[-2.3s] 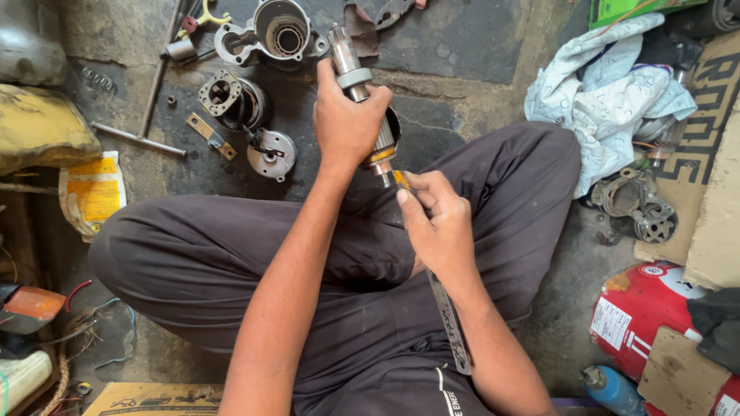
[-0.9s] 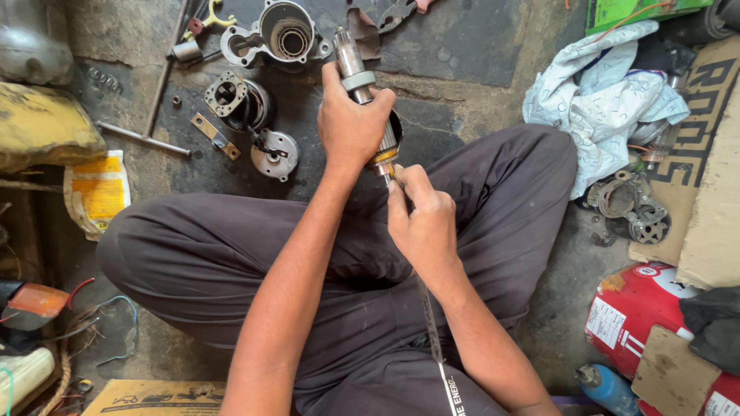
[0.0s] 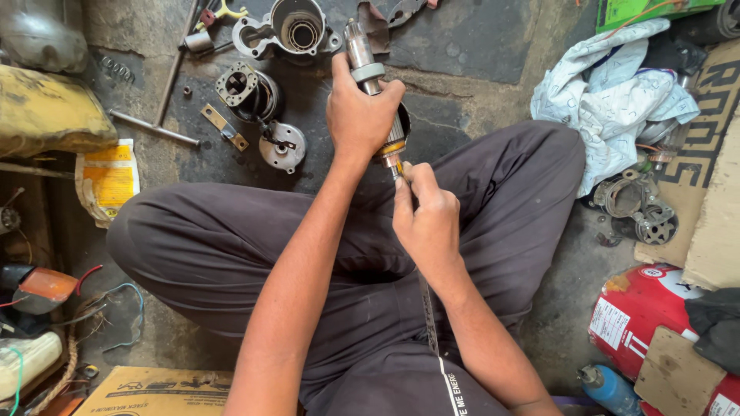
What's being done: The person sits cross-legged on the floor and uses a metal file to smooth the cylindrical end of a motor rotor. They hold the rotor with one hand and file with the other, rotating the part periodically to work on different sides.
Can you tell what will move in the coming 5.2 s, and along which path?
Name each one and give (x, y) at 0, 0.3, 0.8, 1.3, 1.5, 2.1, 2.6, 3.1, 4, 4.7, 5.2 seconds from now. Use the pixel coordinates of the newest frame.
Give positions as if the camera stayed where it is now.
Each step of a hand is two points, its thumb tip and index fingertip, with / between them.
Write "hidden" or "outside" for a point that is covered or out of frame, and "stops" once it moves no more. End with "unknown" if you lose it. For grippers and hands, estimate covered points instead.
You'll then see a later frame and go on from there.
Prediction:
flat metal file with yellow tip: (421, 273) (417, 270) (417, 271) (408, 264) (418, 266) (428, 264) (431, 266) (423, 264) (418, 262) (427, 266) (425, 265)

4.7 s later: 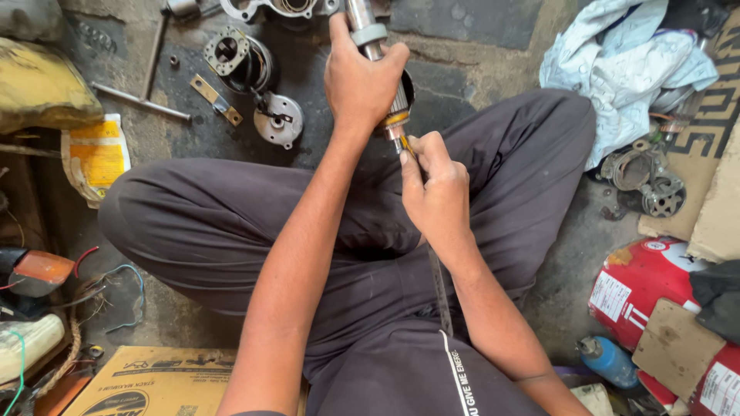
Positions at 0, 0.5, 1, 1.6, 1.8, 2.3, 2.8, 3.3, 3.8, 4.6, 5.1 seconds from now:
flat metal file with yellow tip: (430, 243) (428, 242) (457, 273) (433, 244) (429, 243) (429, 242) (425, 237) (424, 239) (418, 240) (415, 234) (445, 249)
right hand: (404, 142)/(415, 143) (407, 150)/(416, 149) (418, 178)/(426, 166) (411, 164)/(415, 141) (407, 161)/(409, 140) (401, 157)/(399, 140) (405, 159)/(403, 143) (405, 156)/(405, 140) (401, 153)/(403, 139) (402, 151)/(405, 138) (435, 176)/(450, 156)

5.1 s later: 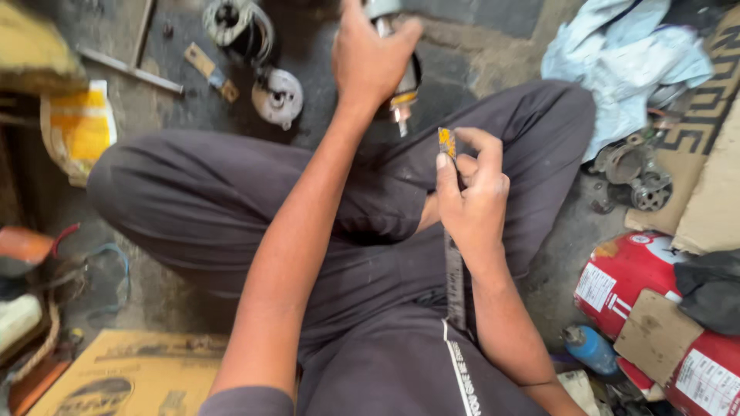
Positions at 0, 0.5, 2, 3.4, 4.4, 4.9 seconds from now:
flat metal file with yellow tip: (451, 233) (446, 215) (480, 223) (422, 230) stops
left hand: (411, 25)/outside (407, 21)/(381, 4) (409, 17)/(379, 1) (412, 35)/(381, 24) (413, 30)/(380, 26) (414, 32)/(382, 21)
right hand: (443, 160)/(459, 140) (419, 137)/(422, 121) (483, 150)/(499, 134) (403, 129)/(410, 130) (402, 124)/(413, 128) (404, 122)/(414, 128)

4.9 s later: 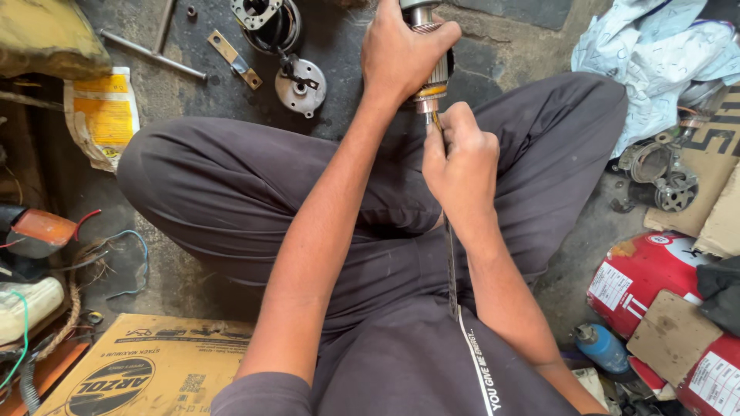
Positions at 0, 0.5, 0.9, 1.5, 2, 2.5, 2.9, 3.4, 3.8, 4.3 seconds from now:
left hand: (446, 20)/(413, 7) (449, 20)/(416, 9) (447, 17)/(412, 4) (449, 16)/(417, 10) (447, 20)/(420, 10) (446, 22)/(419, 13) (446, 20)/(411, 5) (446, 25)/(420, 21) (447, 24)/(420, 20) (447, 15)/outside
right hand: (433, 114)/(444, 121) (434, 117)/(445, 122) (436, 117)/(447, 120) (430, 123)/(439, 126) (440, 141)/(451, 124) (438, 135)/(442, 119) (437, 134)/(442, 118) (436, 133)/(439, 118) (434, 128)/(436, 115) (439, 126)/(443, 115)

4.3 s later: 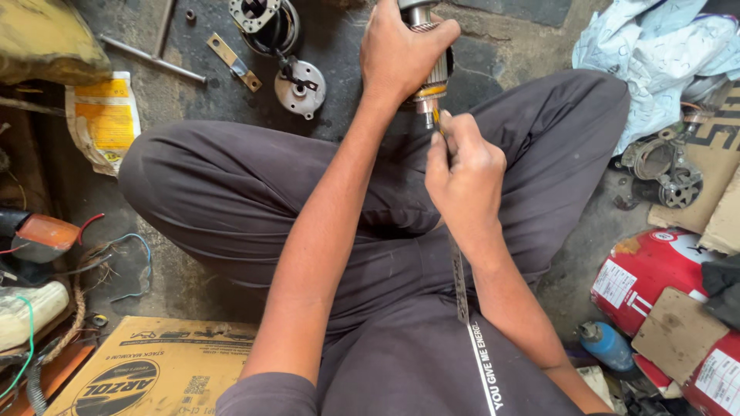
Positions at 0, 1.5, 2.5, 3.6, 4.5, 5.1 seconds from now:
left hand: (444, 16)/(406, 1) (445, 23)/(413, 11) (442, 23)/outside (448, 19)/outside (445, 19)/outside (445, 21)/outside
right hand: (439, 130)/(442, 119) (448, 142)/(461, 120) (434, 136)/(440, 118) stops

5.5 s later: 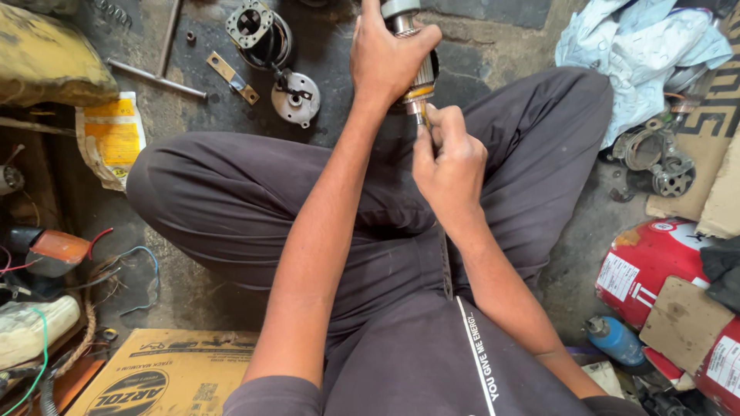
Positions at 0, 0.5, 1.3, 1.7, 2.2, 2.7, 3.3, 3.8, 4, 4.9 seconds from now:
flat metal file with yellow tip: (438, 208) (438, 210) (437, 205) (438, 211) (436, 203) (441, 204) (468, 216) (465, 215) stops
left hand: (430, 33)/outside (428, 26)/outside (430, 32)/(390, 13) (429, 29)/outside (427, 31)/(398, 25) (430, 29)/(391, 14) (432, 28)/(407, 17) (430, 30)/(406, 17) (429, 30)/(405, 13) (429, 26)/(401, 7)
right hand: (424, 132)/(431, 121) (425, 130)/(431, 117) (425, 135)/(432, 122) (423, 126)/(431, 115) (424, 132)/(432, 119) (425, 129)/(434, 118) (442, 134)/(449, 120) (436, 133)/(441, 121) stops

